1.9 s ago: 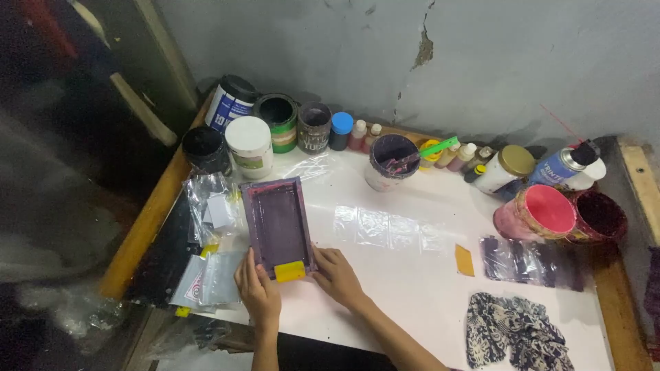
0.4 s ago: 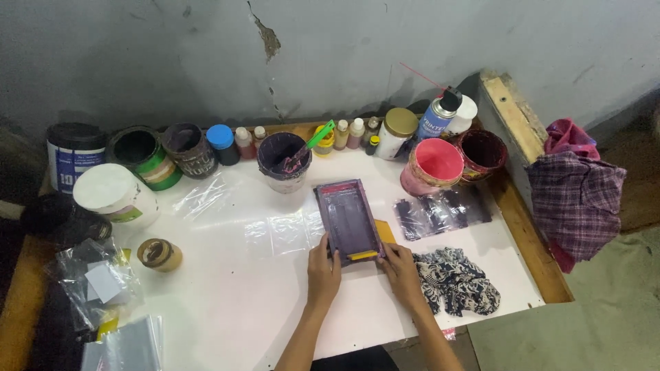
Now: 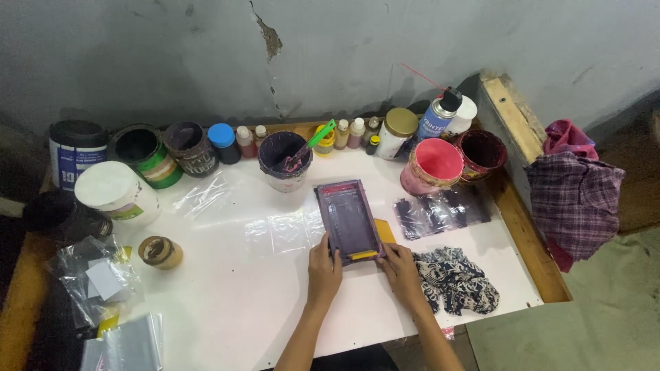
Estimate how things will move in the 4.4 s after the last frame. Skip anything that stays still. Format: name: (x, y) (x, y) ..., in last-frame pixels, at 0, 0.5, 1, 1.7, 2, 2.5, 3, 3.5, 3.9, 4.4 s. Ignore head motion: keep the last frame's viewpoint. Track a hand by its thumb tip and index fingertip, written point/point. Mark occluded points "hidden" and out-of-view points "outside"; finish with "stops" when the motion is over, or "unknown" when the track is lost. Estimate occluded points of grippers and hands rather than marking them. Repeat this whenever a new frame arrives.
green-handled ink spatula: (311, 142) (311, 142) (309, 144) (368, 170) (394, 226) (389, 236) (401, 232) (327, 154) (304, 159) (304, 159)
left hand: (337, 253)/(329, 232) (337, 252)/(325, 232) (336, 251)/(323, 232) (333, 250)/(320, 232) (333, 256)/(322, 230) (356, 268)/(331, 227) (355, 268)/(332, 229) (321, 250)/(307, 233) (324, 250)/(308, 234) (369, 270)/(328, 221)
right hand: (379, 262)/(380, 241) (382, 220)/(382, 204) (315, 126)/(311, 135) (404, 172)/(396, 172) (423, 231)/(417, 230) (417, 241)/(411, 240) (430, 239)/(422, 235) (351, 153)/(348, 153) (309, 177)/(332, 154) (360, 263)/(358, 255)

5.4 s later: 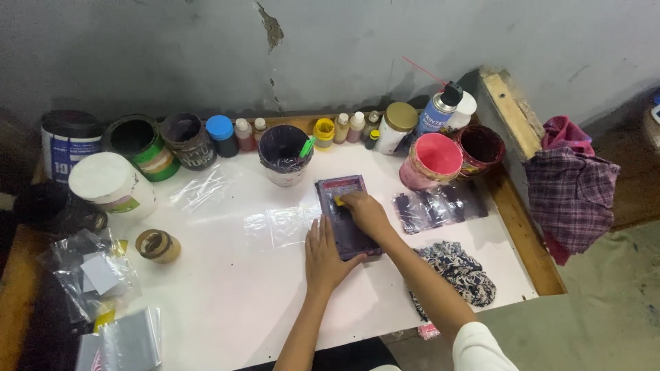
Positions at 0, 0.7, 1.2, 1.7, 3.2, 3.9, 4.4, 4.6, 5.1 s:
yellow squeegee card: (342, 200) (353, 237) (339, 195) (343, 220) (348, 235) (344, 198) (355, 228) (358, 241) (342, 195)
right hand: (346, 202)/(339, 199) (362, 239)/(351, 236) (341, 195)/(335, 194) (350, 221)/(341, 221) (360, 255)/(344, 232) (353, 198)/(343, 197) (363, 232)/(352, 228) (364, 247)/(354, 240) (344, 196)/(336, 194)

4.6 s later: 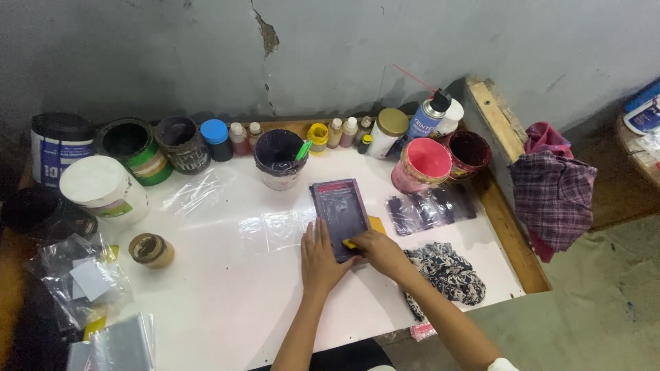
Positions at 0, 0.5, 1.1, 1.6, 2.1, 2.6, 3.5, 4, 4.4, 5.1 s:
yellow squeegee card: (352, 243) (336, 199) (341, 230) (343, 237) (342, 224) (334, 206) (342, 213) (338, 216) (346, 242) (332, 211)
left hand: (361, 259)/(323, 220) (362, 258)/(322, 219) (357, 258)/(322, 220) (331, 226)/(312, 207) (322, 221)/(320, 203) stops
right hand: (358, 249)/(348, 242) (337, 199)/(330, 198) (348, 233)/(337, 229) (353, 240)/(341, 236) (352, 226)/(340, 224) (342, 207)/(330, 205) (351, 215)/(338, 212) (347, 220)/(334, 214) (357, 242)/(342, 239) (341, 211)/(327, 210)

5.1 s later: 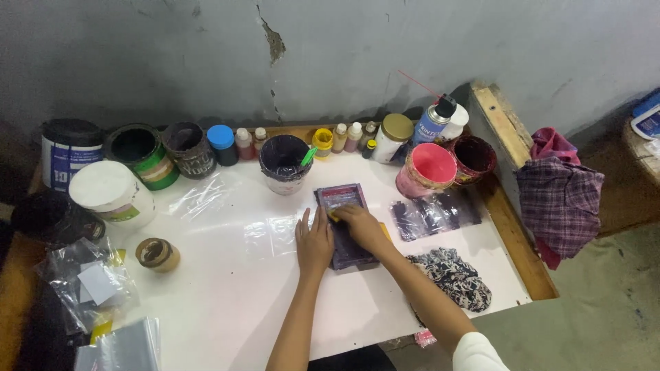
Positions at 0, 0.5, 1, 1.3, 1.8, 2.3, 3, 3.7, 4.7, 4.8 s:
yellow squeegee card: (336, 215) (351, 240) (343, 202) (342, 211) (352, 243) (338, 206) (347, 241) (354, 259) (361, 257) (361, 257)
left hand: (327, 226)/(325, 207) (328, 226)/(324, 208) (328, 225)/(324, 208) (328, 226)/(324, 208) (328, 225)/(324, 208) (327, 226)/(324, 208) (327, 226)/(324, 208) (328, 224)/(323, 208) (314, 244)/(313, 235) (314, 245)/(313, 235)
right hand: (346, 215)/(332, 215) (365, 244)/(347, 244) (353, 204)/(337, 202) (351, 212)/(338, 208) (362, 244)/(348, 241) (348, 208)/(334, 206) (358, 244)/(345, 239) (363, 263)/(352, 258) (370, 238)/(375, 234) (371, 237)/(375, 234)

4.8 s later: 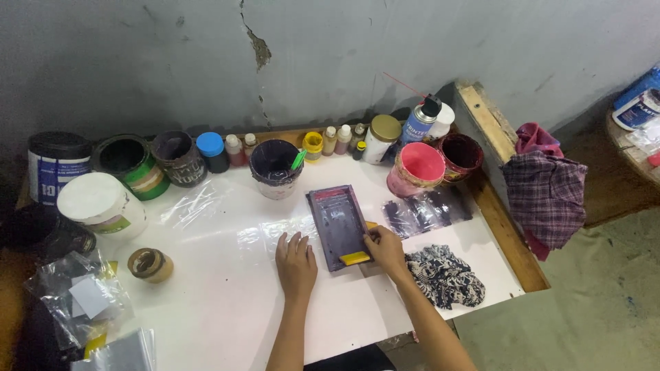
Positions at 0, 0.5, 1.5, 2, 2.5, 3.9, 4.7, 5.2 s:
purple screen-printing frame: (340, 228) (341, 227) (342, 226) (343, 226) (342, 226) (344, 224) (354, 215) (313, 235)
yellow squeegee card: (355, 258) (357, 257) (360, 257) (360, 256) (361, 256) (362, 256) (368, 252) (323, 270)
left hand: (308, 247)/(307, 238) (307, 248)/(306, 239) (308, 248)/(306, 239) (308, 248)/(306, 239) (308, 249)/(306, 239) (308, 248)/(306, 239) (307, 243)/(307, 236) (299, 254)/(290, 244)
right hand: (364, 238)/(368, 234) (366, 237)/(368, 233) (367, 237)/(369, 232) (368, 236)/(370, 232) (367, 237)/(369, 232) (369, 236)/(371, 231) (378, 232)/(381, 229) (339, 247)/(342, 241)

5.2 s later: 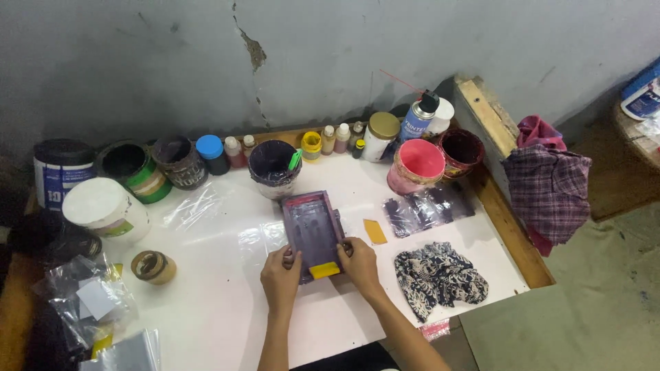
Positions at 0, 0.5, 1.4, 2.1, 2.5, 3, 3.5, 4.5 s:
yellow squeegee card: (324, 270) (322, 269) (318, 270) (318, 258) (313, 218) (307, 235) (312, 245) (307, 247)
left hand: (299, 255)/(290, 245) (298, 255)/(290, 245) (330, 279)/(287, 234) (330, 276)/(290, 236) stops
right hand: (339, 247)/(343, 241) (336, 247)/(339, 241) (324, 277)/(323, 265) (324, 257)/(321, 257) (316, 219)/(316, 217) (313, 238)/(312, 236) (321, 247)/(316, 244) (323, 252)/(306, 246)

